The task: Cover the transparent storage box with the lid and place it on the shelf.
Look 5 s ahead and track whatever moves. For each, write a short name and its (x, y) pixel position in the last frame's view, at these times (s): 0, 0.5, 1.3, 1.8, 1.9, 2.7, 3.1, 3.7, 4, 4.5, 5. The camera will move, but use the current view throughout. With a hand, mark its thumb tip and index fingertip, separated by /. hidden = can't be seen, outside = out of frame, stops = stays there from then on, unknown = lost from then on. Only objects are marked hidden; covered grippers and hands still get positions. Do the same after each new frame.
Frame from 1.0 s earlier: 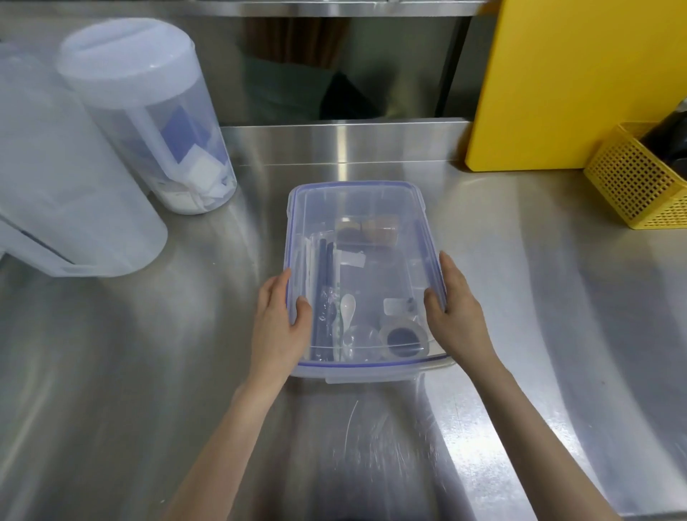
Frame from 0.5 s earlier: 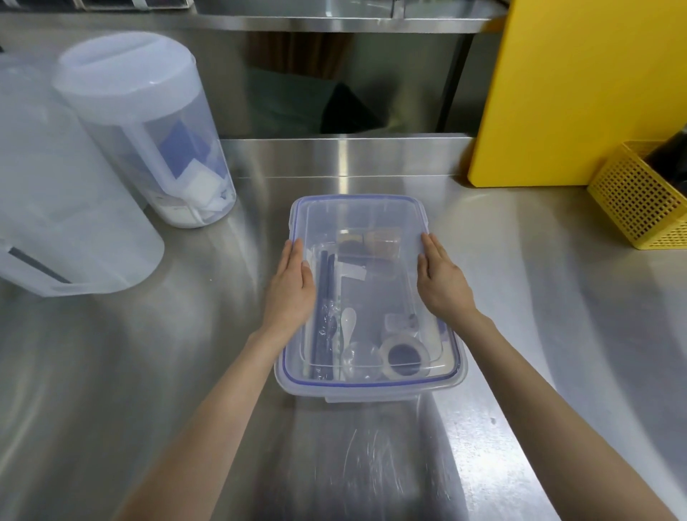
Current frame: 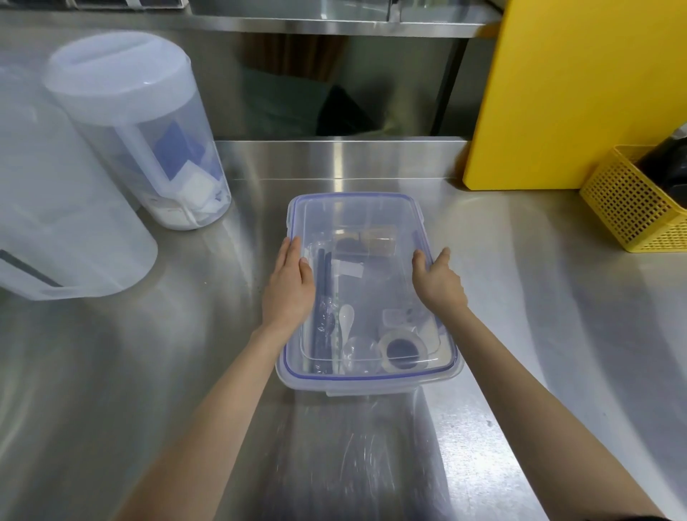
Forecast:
clear lid with purple rim: (362, 281) (361, 283) (361, 281) (361, 281) (361, 281) (363, 286) (362, 291) (356, 256) (350, 182) (340, 13) outside
transparent storage box with blue latches: (362, 304) (362, 304) (362, 304) (362, 304) (362, 304) (363, 318) (361, 326) (356, 293) (349, 219) (340, 51) outside
left hand: (300, 257)/(295, 231) (299, 256)/(295, 230) (303, 258)/(274, 269) (299, 256)/(291, 280) (299, 255)/(293, 280) (309, 319)/(289, 287) (309, 361)/(295, 319) (300, 316)/(277, 279) (285, 239)/(268, 206) (271, 68)/(253, 48) outside
right hand: (419, 252)/(444, 250) (421, 250)/(434, 264) (420, 249)/(427, 263) (419, 248)/(427, 262) (419, 248)/(427, 261) (429, 311)/(430, 309) (436, 345)/(429, 343) (433, 312)/(425, 311) (432, 232)/(429, 231) (428, 71)/(426, 84) outside/(406, 1)

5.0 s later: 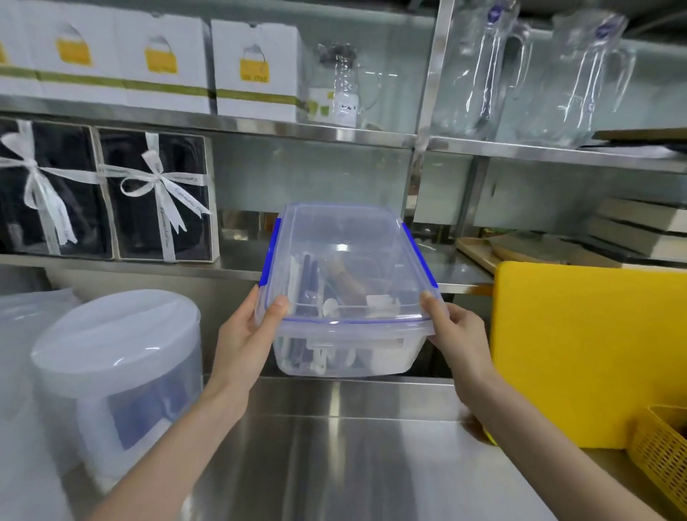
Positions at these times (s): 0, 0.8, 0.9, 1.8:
clear lid with purple rim: (343, 261) (334, 238) (333, 236) (332, 217)
transparent storage box with blue latches: (346, 306) (335, 280) (333, 277) (332, 248)
left hand: (285, 295)/(287, 275) (305, 273)/(277, 232) (303, 268)/(282, 233) (308, 223)/(295, 205)
right hand: (421, 290)/(413, 300) (367, 268)/(391, 236) (363, 262)/(383, 234) (357, 226)/(370, 213)

